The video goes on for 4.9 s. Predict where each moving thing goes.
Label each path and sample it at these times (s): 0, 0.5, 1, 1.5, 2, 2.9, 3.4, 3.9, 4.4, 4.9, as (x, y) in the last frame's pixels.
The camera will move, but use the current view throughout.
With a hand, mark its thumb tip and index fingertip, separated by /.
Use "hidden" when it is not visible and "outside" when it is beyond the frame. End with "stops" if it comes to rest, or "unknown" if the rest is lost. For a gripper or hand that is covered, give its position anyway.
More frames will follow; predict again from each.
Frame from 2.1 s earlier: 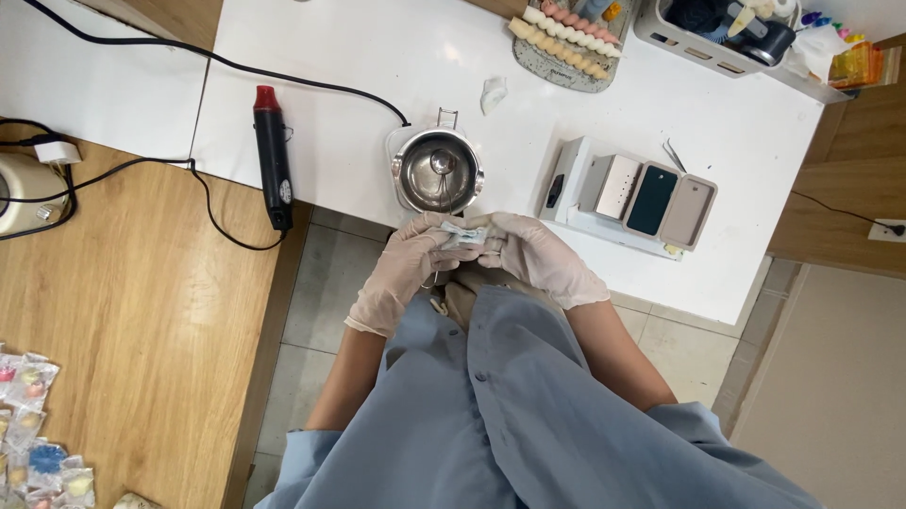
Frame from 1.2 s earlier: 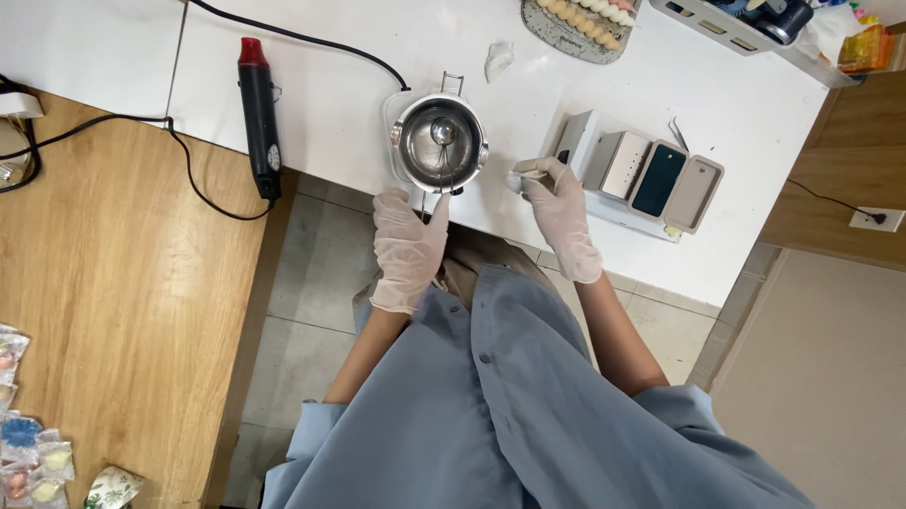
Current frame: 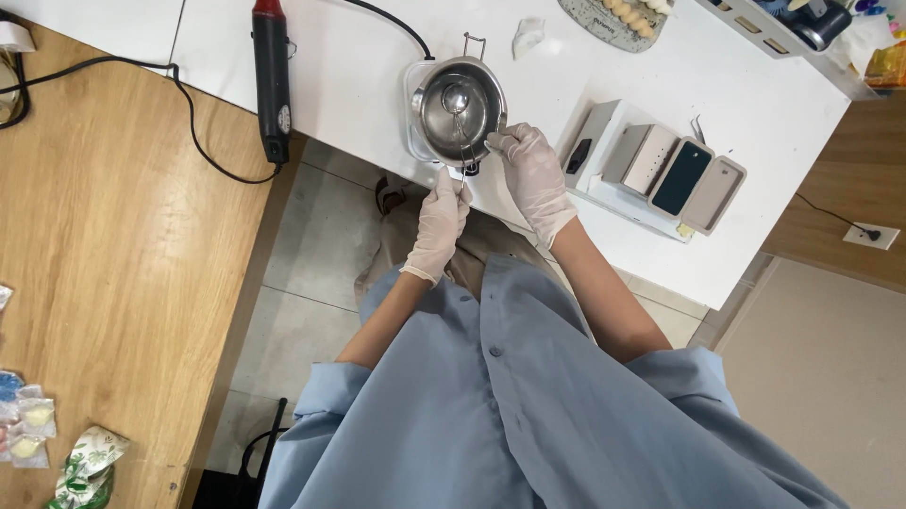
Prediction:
crumpled blue-stained wipe: (495, 143) (533, 165) (498, 144) (504, 182) (545, 177) (510, 106) (459, 108) (451, 99) (454, 111) (506, 118)
small metal spoon: (457, 110) (457, 110) (457, 110) (457, 110) (457, 110) hidden hidden hidden hidden (450, 141)
left hand: (443, 169)/(462, 199) (440, 170)/(464, 200) (437, 170)/(460, 203) (434, 170)/(460, 202) (456, 173)/(444, 178) (447, 161)/(433, 151) (440, 158)/(442, 157) (445, 166)/(432, 156) (445, 161)/(424, 136) (432, 149)/(438, 156)
right hand: (498, 151)/(491, 138) (543, 163)/(532, 150) (501, 149)/(500, 133) (511, 182)/(508, 169) (557, 172)/(549, 160) (510, 109)/(509, 91) (461, 112)/(464, 107) (460, 101)/(455, 95) (461, 118)/(460, 119) (513, 119)/(505, 108)

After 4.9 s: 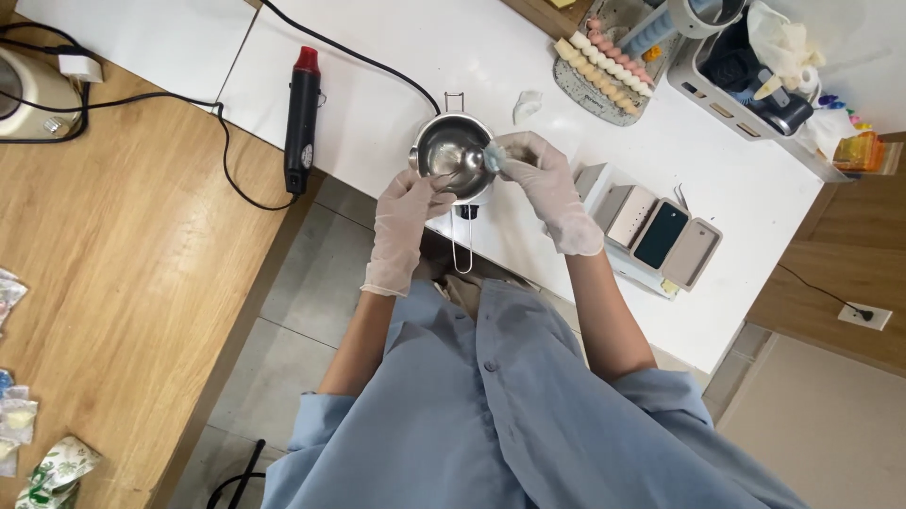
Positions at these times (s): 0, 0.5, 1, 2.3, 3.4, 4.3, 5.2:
crumpled blue-stained wipe: (494, 156) (522, 157) (522, 165) (497, 165) (497, 158) (532, 165) (567, 101)
small metal spoon: (442, 171) (450, 167) (468, 187) (479, 180) (480, 176) (451, 168) (437, 162)
left hand: (426, 178)/(430, 185) (437, 206)/(437, 175) (445, 216)/(473, 196) (463, 198)/(474, 186) (463, 201)/(480, 195) (430, 193)/(452, 186) (423, 187)/(437, 188)
right hand: (500, 158)/(494, 147) (531, 166)/(528, 148) (534, 170)/(524, 151) (510, 172)/(506, 154) (508, 168)/(501, 168) (546, 171)/(526, 168) (531, 113)/(558, 90)

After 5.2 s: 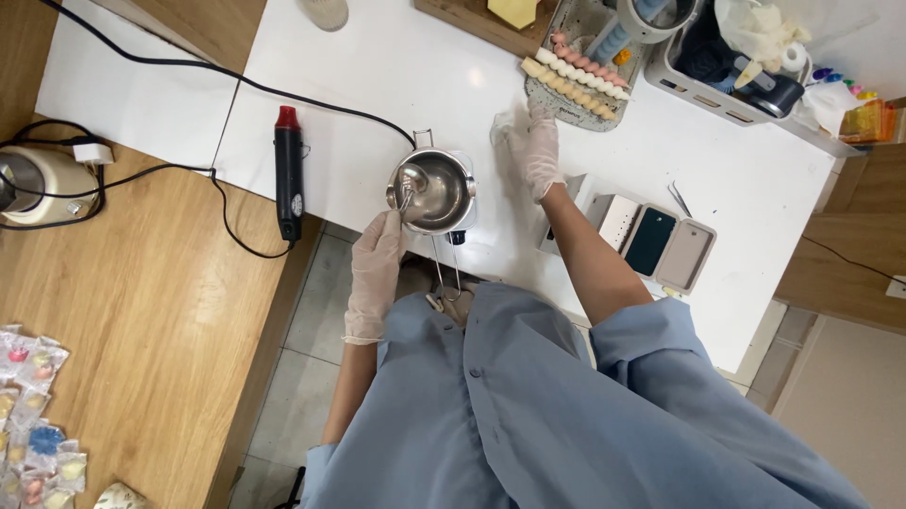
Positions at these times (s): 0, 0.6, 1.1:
crumpled blue-stained wipe: (538, 109) (535, 135) (535, 135)
crumpled white wipe: (501, 129) (463, 150) (444, 199)
small metal spoon: (409, 191) (425, 203) (412, 203)
left hand: (397, 217)/(412, 215) (416, 226)/(429, 215) (400, 225)/(421, 241)
right hand: (507, 125)/(531, 99) (467, 156)/(456, 140) (460, 212)/(442, 194)

